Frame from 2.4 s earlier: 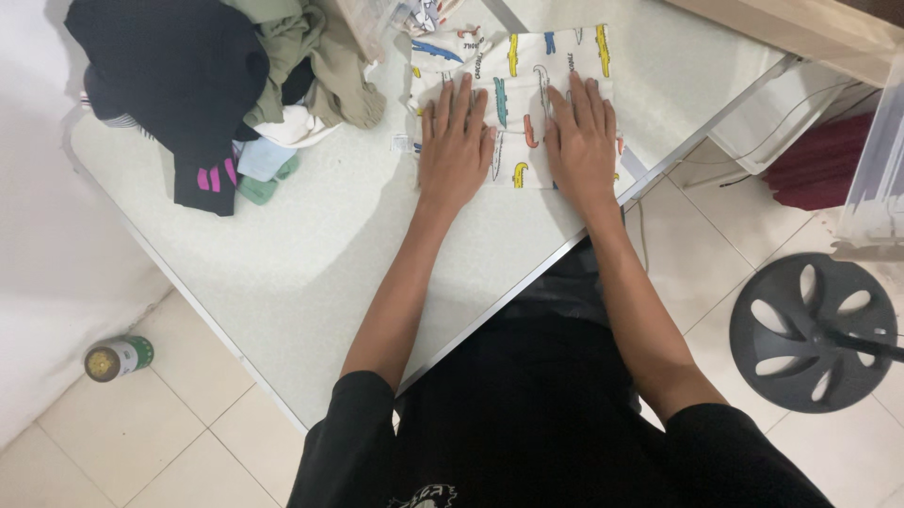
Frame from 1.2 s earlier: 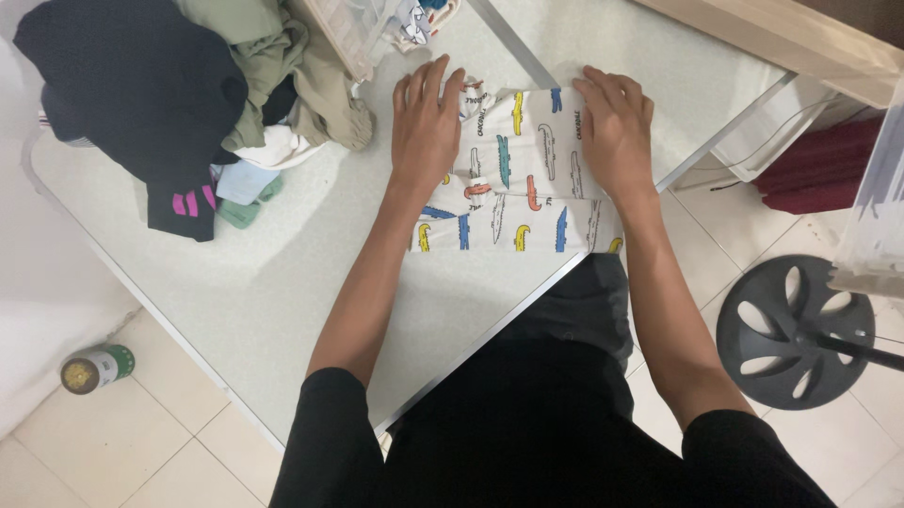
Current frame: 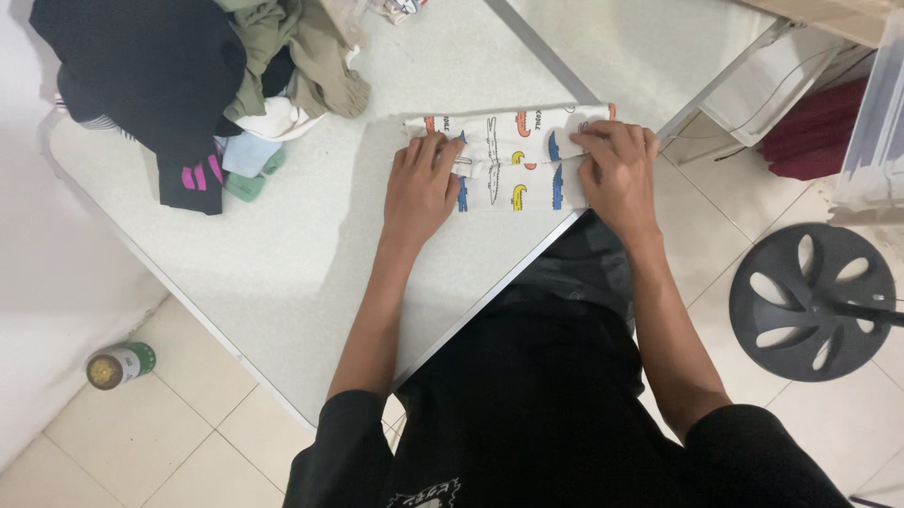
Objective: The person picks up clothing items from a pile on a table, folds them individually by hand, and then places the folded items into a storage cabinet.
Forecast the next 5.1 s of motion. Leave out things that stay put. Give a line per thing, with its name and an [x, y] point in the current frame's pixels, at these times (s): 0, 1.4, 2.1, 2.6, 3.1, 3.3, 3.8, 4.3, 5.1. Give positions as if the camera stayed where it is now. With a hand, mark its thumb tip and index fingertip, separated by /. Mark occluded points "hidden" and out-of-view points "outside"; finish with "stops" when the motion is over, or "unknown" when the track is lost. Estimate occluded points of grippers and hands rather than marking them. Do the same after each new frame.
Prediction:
white crocodile-print garment: [511, 159] [504, 153] [502, 151] [507, 150] [512, 147] [507, 146] [500, 142] [503, 149] [499, 154]
left hand: [449, 174]/[456, 144] [538, 180]/[544, 170] [590, 147]/[590, 137] [590, 153]/[592, 141] [514, 141]/[512, 100] [513, 140]/[508, 97] [463, 135]/[453, 93] [415, 137]/[404, 103] [382, 149]/[386, 142]
right hand: [591, 159]/[576, 139] [604, 152]/[612, 134] [606, 153]/[616, 147] [620, 149]/[636, 131] [524, 133]/[525, 98] [521, 138]/[527, 96] [523, 137]/[563, 81] [534, 139]/[588, 82] [410, 176]/[399, 163]

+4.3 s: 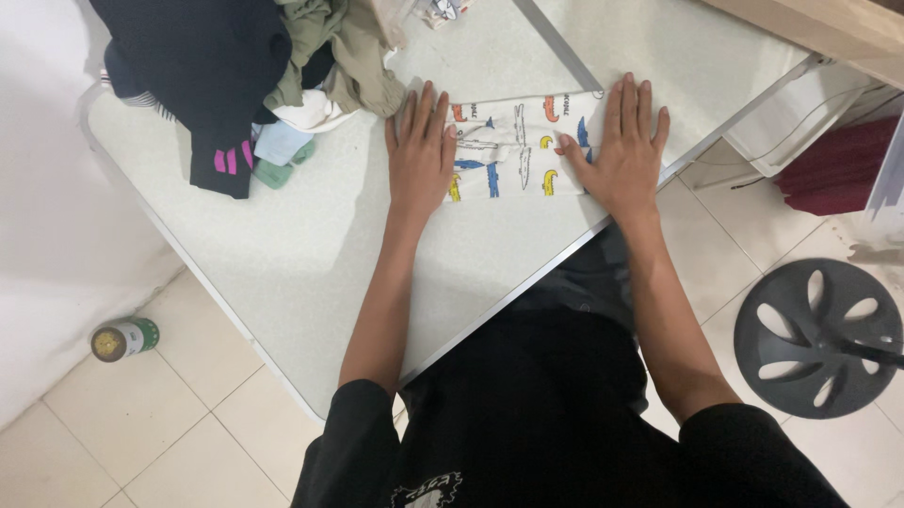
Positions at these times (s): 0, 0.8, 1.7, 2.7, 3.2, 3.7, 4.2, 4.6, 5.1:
white crocodile-print garment: [534, 145] [532, 149] [526, 148] [532, 146] [512, 149] [508, 151] [516, 154] stops
left hand: [449, 128]/[442, 94] [417, 136]/[422, 130] [459, 150]/[456, 129] [508, 143]/[499, 111] [490, 156]/[478, 113] [482, 160]/[467, 115] [497, 158]/[484, 116] [516, 171]/[501, 118] [468, 179]/[428, 134]
right hand: [564, 139]/[621, 87] [443, 164]/[435, 150] [487, 166]/[486, 149] [534, 151]/[532, 120] [502, 166]/[511, 123] [550, 147]/[576, 101] [546, 151]/[563, 104] [522, 159]/[529, 110] [564, 142]/[596, 100]

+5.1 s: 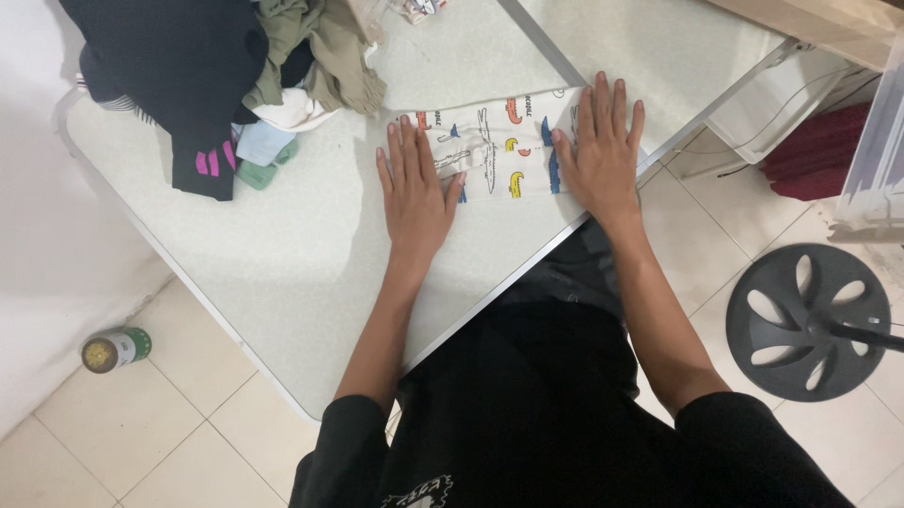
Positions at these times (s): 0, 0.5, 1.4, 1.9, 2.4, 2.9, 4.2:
white crocodile-print garment: [508, 147] [508, 151] [525, 126] [524, 123] [529, 118] [521, 117] [521, 135]
left hand: [462, 173]/[419, 128] [512, 212]/[502, 182] [491, 144]/[491, 105] [522, 155]/[519, 112] [530, 205]/[517, 157] [524, 217]/[521, 200] [489, 163]/[485, 151]
right hand: [557, 133]/[588, 90] [552, 135]/[533, 116] [558, 176]/[568, 150] [532, 152]/[532, 109] [531, 146]/[534, 102] [532, 176]/[528, 158] [579, 157]/[580, 141]

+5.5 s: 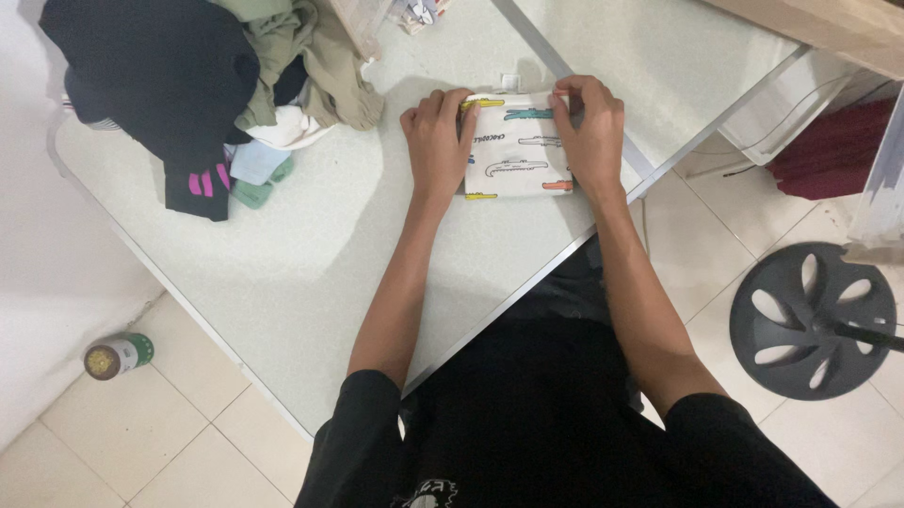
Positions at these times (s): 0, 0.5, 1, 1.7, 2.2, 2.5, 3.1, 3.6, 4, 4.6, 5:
white crocodile-print garment: [518, 145] [517, 141] [512, 138] [527, 138] [534, 155] [538, 153] [538, 150] [530, 154] [527, 149] [521, 151] [519, 155]
left hand: [475, 105]/[469, 97] [470, 101]/[455, 77] [513, 135]/[507, 92] [481, 138]/[474, 87] [525, 158]/[519, 108] [535, 155]/[535, 107] [495, 158]/[488, 109] [535, 162]/[530, 116] [510, 161]/[504, 113] [480, 208]/[461, 198] [470, 207]/[459, 205]
right hand: [552, 98]/[561, 85] [557, 93]/[564, 75] [517, 130]/[515, 93] [549, 127]/[565, 80] [549, 146]/[557, 103] [546, 145]/[551, 104] [563, 145]/[579, 99] [543, 148]/[542, 111] [545, 152]/[561, 104] [571, 189]/[584, 179] [570, 194]/[580, 191]

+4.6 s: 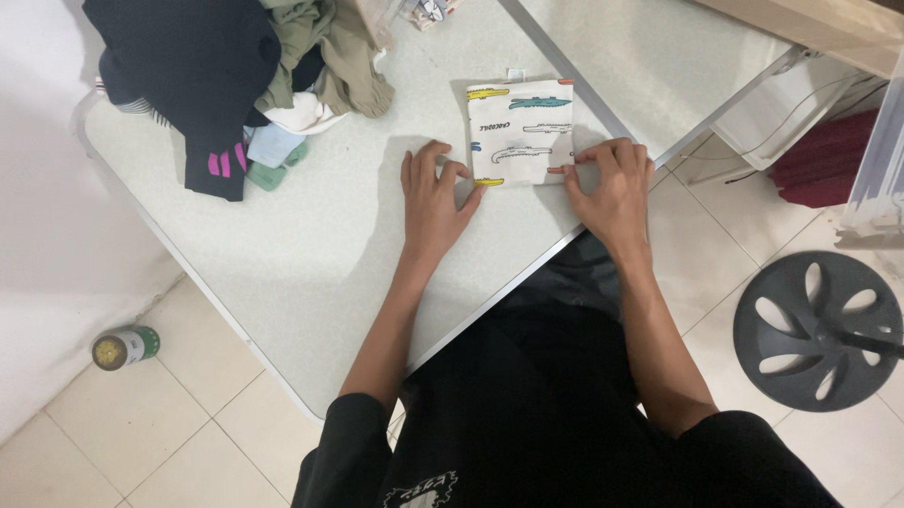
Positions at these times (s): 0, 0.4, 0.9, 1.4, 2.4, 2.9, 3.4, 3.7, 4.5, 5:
white crocodile-print garment: [521, 134] [519, 138] [523, 144] [524, 150] [603, 82] outside outside outside outside outside
left hand: [481, 190]/[463, 179] [472, 189]/[461, 187] [482, 136]/[461, 118] [487, 134]/[477, 125] [590, 58]/[608, 28] outside outside outside outside outside
right hand: [570, 173]/[582, 162] [568, 177]/[578, 174] [560, 127]/[580, 102] [571, 122]/[575, 103] [711, 68]/[709, 48] outside outside outside outside outside

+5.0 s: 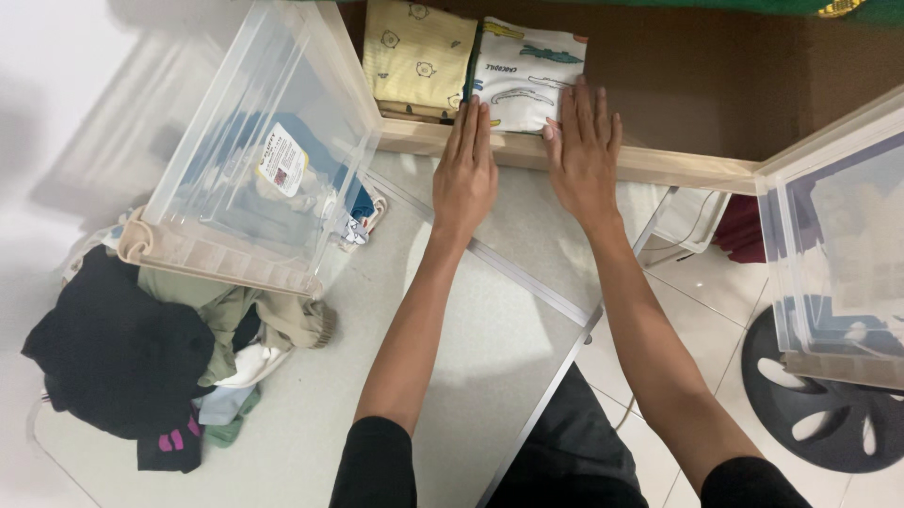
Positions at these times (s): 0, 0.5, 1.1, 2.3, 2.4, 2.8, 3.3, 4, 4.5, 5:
white crocodile-print garment: [527, 78] [525, 75] [515, 81] [507, 70] stops
black garment with drawstring: [120, 347] [120, 347] [120, 347] [120, 347] [120, 347] [120, 347] [120, 347] [120, 347] [117, 353] [204, 364]
left hand: [482, 150]/[480, 103] [524, 94]/[526, 55] [498, 141]/[485, 104] [497, 205]/[496, 181] [488, 227]/[491, 210] [400, 337]/[402, 322] [257, 441]/[256, 427] [109, 466]/[37, 472] [102, 464]/[25, 469] [170, 475]/[110, 465]
right hand: [549, 126]/[568, 89] [533, 95]/[537, 60] [548, 115]/[555, 82] [539, 178]/[538, 158] [525, 200]/[521, 187] [428, 302]/[417, 297] [283, 396]/[275, 397] [131, 408]/[124, 379] [116, 393]/[103, 377] [213, 391]/[210, 378]

